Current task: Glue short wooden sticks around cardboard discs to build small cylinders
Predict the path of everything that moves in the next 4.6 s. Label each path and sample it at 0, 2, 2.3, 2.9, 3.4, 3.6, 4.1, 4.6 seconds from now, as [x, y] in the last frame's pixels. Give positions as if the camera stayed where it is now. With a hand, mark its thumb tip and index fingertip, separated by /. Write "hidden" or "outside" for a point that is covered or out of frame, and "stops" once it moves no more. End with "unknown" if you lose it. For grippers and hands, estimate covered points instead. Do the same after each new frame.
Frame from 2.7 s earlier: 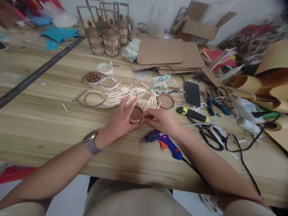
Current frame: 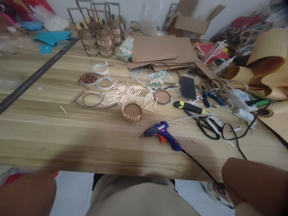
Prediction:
blue hot glue gun: [162, 132] [162, 132] [162, 132] [162, 132] [161, 129] [165, 118] [165, 115] [162, 122]

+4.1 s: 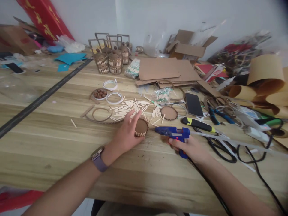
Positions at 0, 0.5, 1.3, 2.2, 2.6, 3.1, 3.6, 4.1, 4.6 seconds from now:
blue hot glue gun: [176, 134] [173, 140] [170, 140] [171, 140] [171, 140] [171, 141] [180, 138] [176, 146] [176, 146]
right hand: [167, 140]/[169, 142] [164, 146]/[162, 146] [163, 146]/[160, 145] [163, 145]/[160, 143] [162, 145]/[160, 144] [162, 146]/[160, 143] [175, 140]/[173, 152] [162, 123]/[158, 123] [162, 123]/[154, 122]

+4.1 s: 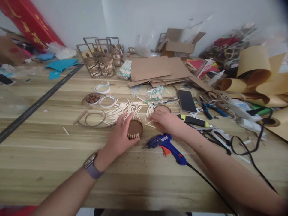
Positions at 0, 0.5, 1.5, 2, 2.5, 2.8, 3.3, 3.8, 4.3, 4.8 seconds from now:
blue hot glue gun: [165, 143] [165, 143] [165, 143] [165, 143] [165, 143] [165, 143] [165, 142] [167, 136] [171, 129] [165, 131]
short wooden stick: [150, 121] [147, 119] [140, 134] [140, 133] [140, 133] hidden hidden hidden hidden hidden
right hand: [155, 122]/[151, 124] [156, 123]/[148, 122] [143, 133]/[141, 135] [142, 132]/[141, 134] [142, 132]/[141, 134] [142, 133]/[137, 128] [166, 150]/[173, 146] [172, 146]/[174, 144] [168, 141]/[171, 140] [161, 140]/[163, 146]

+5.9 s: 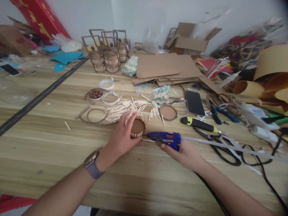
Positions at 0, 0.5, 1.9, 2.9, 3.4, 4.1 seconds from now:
blue hot glue gun: [168, 139] [168, 139] [165, 153] stops
short wooden stick: [149, 140] [149, 140] [149, 140] [149, 132] [143, 132] [143, 132]
right hand: [161, 144]/[157, 143] [161, 144]/[157, 144] [168, 148]/[185, 157] [151, 132]/[149, 133] [145, 132]/[142, 133] [144, 132]/[143, 134]

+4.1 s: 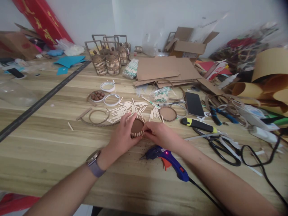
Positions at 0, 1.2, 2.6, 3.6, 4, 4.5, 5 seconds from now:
blue hot glue gun: [165, 154] [164, 153] [169, 141] [164, 143] [165, 142] [165, 143] [177, 144]
right hand: [145, 133]/[143, 135] [170, 161]/[178, 162] [162, 147]/[159, 146] [159, 147]/[156, 144] [158, 147]/[155, 143] [158, 147]/[155, 143] [174, 147]/[167, 155]

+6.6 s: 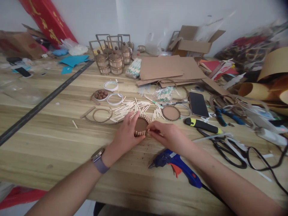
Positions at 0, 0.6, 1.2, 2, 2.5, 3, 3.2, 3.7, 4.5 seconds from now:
blue hot glue gun: [173, 161] [173, 161] [173, 161] [173, 161] [173, 161] [171, 158] [171, 157] [180, 141] [174, 135]
right hand: [150, 132]/[147, 132] [149, 129]/[147, 131] [148, 128]/[146, 130] [148, 128]/[146, 130] [150, 130]/[148, 120] [176, 167]/[181, 167] [178, 162]/[178, 164] [186, 149]/[186, 142] [164, 142]/[162, 139]

